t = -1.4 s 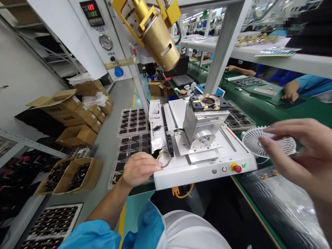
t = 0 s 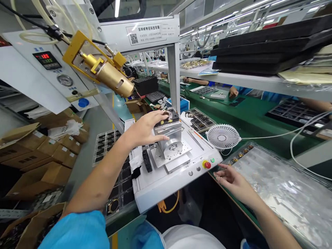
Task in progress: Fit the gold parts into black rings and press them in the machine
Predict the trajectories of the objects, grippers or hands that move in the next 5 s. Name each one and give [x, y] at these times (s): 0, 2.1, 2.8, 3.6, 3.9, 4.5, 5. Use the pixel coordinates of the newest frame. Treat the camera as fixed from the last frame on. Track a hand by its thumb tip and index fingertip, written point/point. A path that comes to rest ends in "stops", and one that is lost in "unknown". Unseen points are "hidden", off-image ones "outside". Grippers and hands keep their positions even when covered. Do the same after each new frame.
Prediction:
gold ring case: [220, 174] [213, 207] [227, 223] [183, 194] [180, 199] [200, 209] [201, 214]
round black screen with ribbon cable: hidden outside [231, 193] [187, 175] [181, 175] [200, 182] [204, 187]
left hand: [168, 137]/[168, 117] [216, 215]/[211, 200] [229, 243]/[226, 197] [182, 197]/[185, 177] [181, 206]/[178, 177] [205, 226]/[199, 187] [202, 226]/[201, 192]
right hand: [215, 175]/[216, 164] outside [231, 195]/[231, 181] [194, 160]/[196, 162] [189, 156]/[195, 156] [199, 182]/[196, 181] [203, 187]/[204, 189]

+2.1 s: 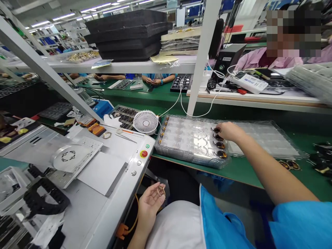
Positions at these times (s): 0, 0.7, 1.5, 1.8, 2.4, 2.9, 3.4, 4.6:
gold ring case: [160, 190] [163, 201] [127, 211] [126, 219] [146, 209] [149, 211] [135, 205] [137, 205]
round black screen with ribbon cable: [216, 130] [160, 172] [126, 187] [119, 193] [139, 182] [144, 184] [137, 202] [138, 203]
left hand: [163, 195]/[159, 184] [168, 216]/[159, 177] [124, 218]/[128, 188] [126, 228]/[121, 195] [156, 217]/[140, 189] [157, 218]/[143, 190] [141, 216]/[132, 196] [145, 211]/[131, 200]
right hand: [217, 132]/[218, 131] [159, 174]/[158, 161] [128, 165]/[132, 165] [125, 163]/[130, 159] [134, 187]/[136, 184] [138, 188]/[144, 185] [131, 211]/[143, 197] [129, 209]/[144, 199]

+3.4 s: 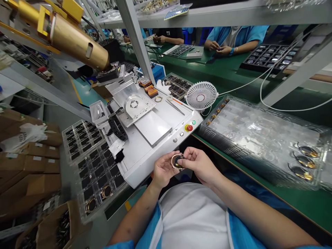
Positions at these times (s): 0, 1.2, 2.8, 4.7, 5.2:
gold ring case: [177, 162] [177, 163] [171, 158] hidden hidden
gold ring case: [106, 192] [106, 192] [106, 192] [104, 184] [100, 147]
round black screen with ribbon cable: [178, 160] [178, 162] [172, 157] hidden hidden
left hand: [179, 172]/[174, 154] [181, 171]/[172, 157] [178, 164]/[165, 147] [108, 191]/[108, 191] [105, 156]/[107, 154]
right hand: [175, 164]/[185, 160] [173, 162]/[183, 162] [173, 158]/[178, 161] unknown

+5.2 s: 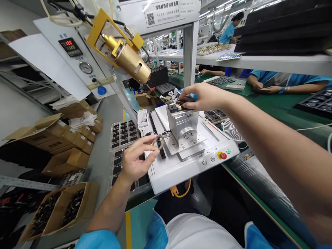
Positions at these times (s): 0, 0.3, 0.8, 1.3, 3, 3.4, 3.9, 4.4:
gold ring case: [182, 102] [179, 96] [235, 136] [226, 166] [220, 190] [237, 211] [209, 198] [195, 187]
gold ring case: [158, 143] [171, 106] [182, 101] [185, 102] hidden hidden hidden hidden
round black screen with ribbon cable: hidden hidden hidden hidden outside [285, 196] [229, 178] [208, 171]
left hand: [156, 151]/[158, 150] [170, 113]/[169, 115] [189, 116]/[185, 106] [190, 122]/[184, 105] [223, 195]/[219, 183] [240, 228]/[239, 193] [210, 209]/[212, 177] [197, 192]/[198, 170]
right hand: [183, 106]/[180, 100] [181, 101]/[181, 94] [233, 138]/[234, 132] [223, 167]/[225, 151] outside [282, 198]/[280, 180] [223, 182]/[215, 181] [203, 144]/[204, 145]

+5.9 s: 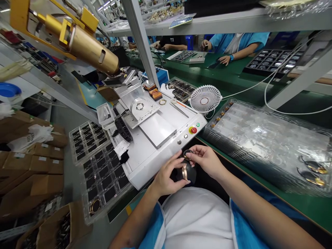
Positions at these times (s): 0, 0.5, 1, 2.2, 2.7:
gold ring case: [185, 173] [178, 166] [179, 167] [170, 158] [168, 159]
round black screen with ribbon cable: [187, 154] [180, 165] [180, 166] [170, 157] [168, 159]
left hand: [187, 182]/[184, 159] [180, 176]/[175, 158] [182, 177]/[175, 160] [171, 163]/[165, 152] [175, 166]/[162, 150]
right hand: [185, 154]/[189, 156] [176, 168]/[186, 163] [179, 168]/[184, 160] [167, 151]/[176, 152] [172, 136]/[180, 139]

